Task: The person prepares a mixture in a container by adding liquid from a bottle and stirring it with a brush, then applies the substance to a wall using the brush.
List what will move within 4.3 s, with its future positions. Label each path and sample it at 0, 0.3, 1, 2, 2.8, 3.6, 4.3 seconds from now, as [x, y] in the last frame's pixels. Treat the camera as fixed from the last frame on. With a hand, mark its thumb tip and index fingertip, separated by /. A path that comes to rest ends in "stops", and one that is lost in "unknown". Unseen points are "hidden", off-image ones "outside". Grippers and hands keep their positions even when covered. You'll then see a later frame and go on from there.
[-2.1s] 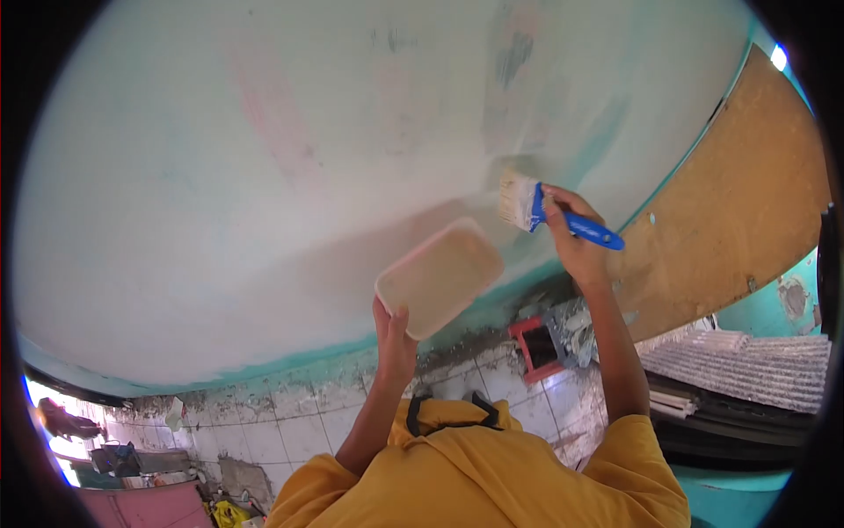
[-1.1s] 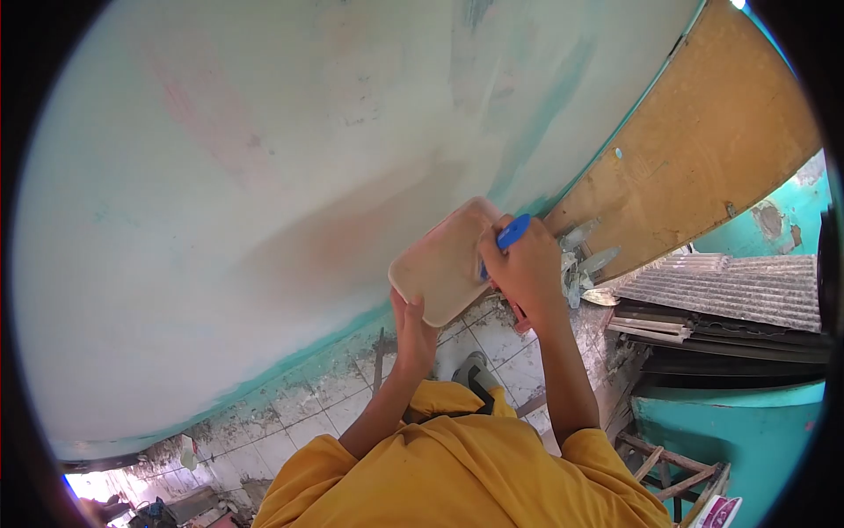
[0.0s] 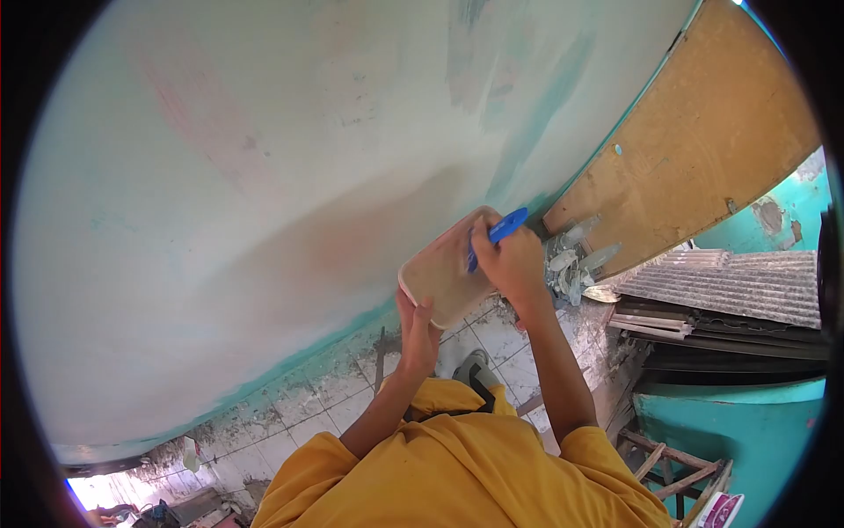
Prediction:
blue-handled paintbrush: [496, 234] [497, 232] [530, 237] [554, 231] [606, 199] [633, 102] [641, 87]
pink rectangular plastic container: [450, 268] [452, 266] [446, 267] [459, 261] [512, 223] [579, 170] [577, 175]
left hand: [423, 297]/[413, 272] [426, 295]/[418, 271] [417, 293]/[404, 270] [422, 285]/[418, 264] [478, 237]/[471, 223] [563, 178]/[559, 176] [558, 183]/[553, 180]
right hand: [477, 231]/[488, 242] [480, 226]/[490, 237] [521, 227]/[520, 230] [545, 221]/[545, 220] [616, 188]/[606, 191] [636, 96]/[632, 94] [648, 82]/[640, 80]

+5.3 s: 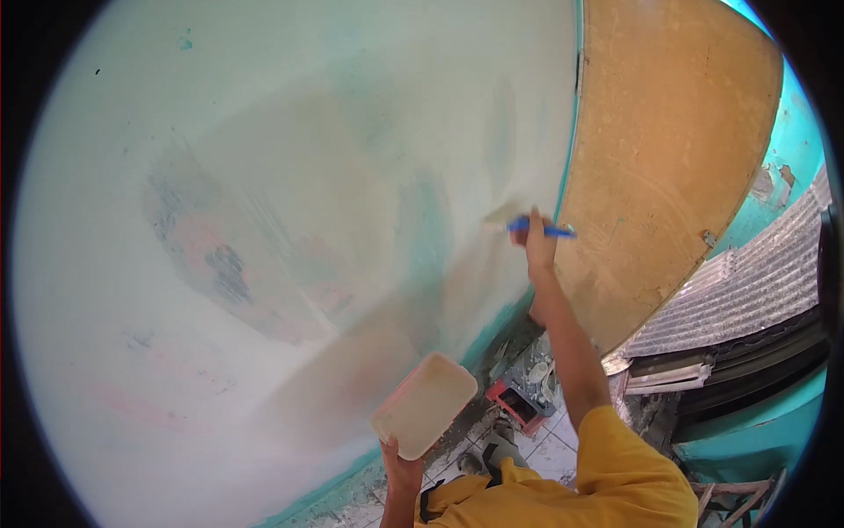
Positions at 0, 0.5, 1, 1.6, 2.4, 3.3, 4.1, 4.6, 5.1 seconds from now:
blue-handled paintbrush: [529, 224] [518, 198] [518, 121] [509, 179] [497, 176] [497, 143] [501, 180] [486, 277] [485, 297]
pink rectangular plastic container: [425, 405] [427, 405] [426, 409] [430, 407] [442, 406] [429, 414] [437, 411] [437, 409] [430, 410]
left hand: [386, 435]/[398, 416] [388, 433]/[402, 416] [390, 438]/[401, 419] [393, 436]/[404, 418] [403, 436]/[414, 418] [394, 443]/[406, 426] [401, 439]/[412, 421] [398, 439]/[410, 422] [393, 439]/[405, 423]
right hand: [530, 209]/[522, 217] [525, 186]/[516, 186] [520, 108]/[510, 116] [499, 165]/[497, 171] [493, 159]/[490, 166] [492, 128]/[487, 134] [507, 161]/[494, 165] [485, 265]/[484, 271] [487, 287]/[488, 289]

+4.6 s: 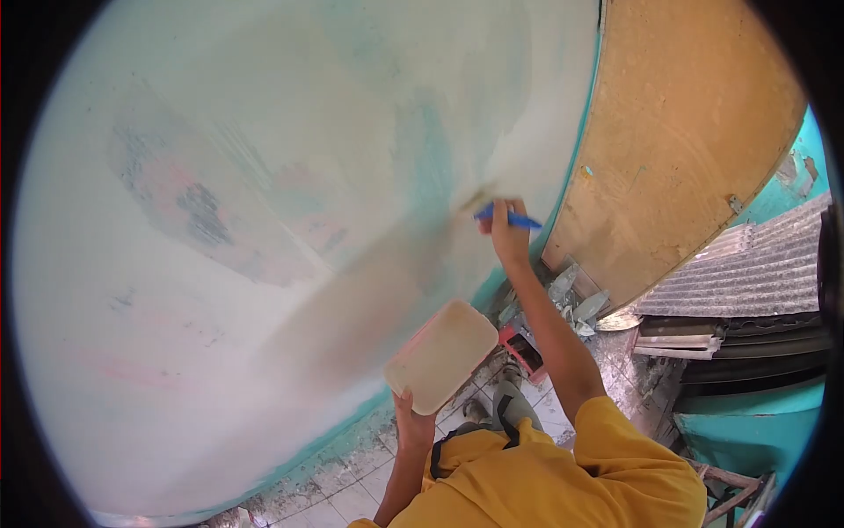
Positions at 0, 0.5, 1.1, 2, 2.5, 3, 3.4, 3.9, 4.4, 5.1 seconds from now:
blue-handled paintbrush: [498, 213] [497, 235] [496, 207] [489, 255] [488, 172] [473, 160] [476, 187] [464, 170] [479, 260] [467, 220]
pink rectangular plastic container: [442, 356] [433, 357] [434, 359] [425, 370] [424, 368] [411, 373] [410, 371] [410, 375] stops
left hand: [398, 388]/[412, 369] [393, 389]/[407, 370] [391, 392]/[405, 371] [384, 402]/[396, 382] [385, 402]/[397, 381] [375, 407]/[387, 383] [374, 406]/[387, 385] [374, 409]/[387, 389] stops
right hand: [498, 200]/[496, 205] [500, 224]/[500, 226] [502, 195]/[500, 199] [490, 246]/[491, 251] [500, 160]/[495, 165] [468, 140]/[469, 149] [487, 173]/[483, 177] [457, 148]/[461, 157] [485, 247]/[484, 251] [477, 209]/[472, 213]

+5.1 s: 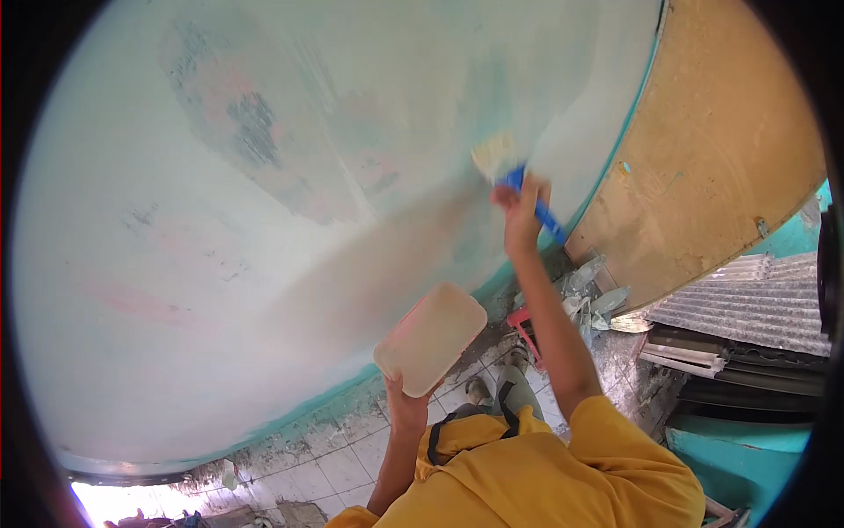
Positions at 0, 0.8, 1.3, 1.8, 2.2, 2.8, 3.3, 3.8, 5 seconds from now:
blue-handled paintbrush: [518, 186] [508, 193] [513, 273] [539, 310] [538, 307] [595, 288] [650, 203] [645, 90] [646, 67]
pink rectangular plastic container: [430, 339] [423, 342] [428, 337] [462, 321] [476, 321] [496, 304] [539, 255] [557, 232] [554, 230]
left hand: [391, 369]/[405, 350] [385, 372]/[400, 355] [389, 365]/[399, 348] [431, 352]/[422, 326] [454, 355]/[434, 325] [469, 334]/[451, 307] [517, 279]/[495, 260] [538, 253]/[512, 243] [532, 248]/[518, 239]
right hand: [532, 176]/[524, 180] [522, 183]/[517, 186] [518, 262]/[517, 269] [529, 293]/[525, 304] [528, 291]/[535, 306] [605, 270]/[593, 287] [661, 193]/[650, 202] [652, 83]/[643, 81] [644, 53]/[636, 61]

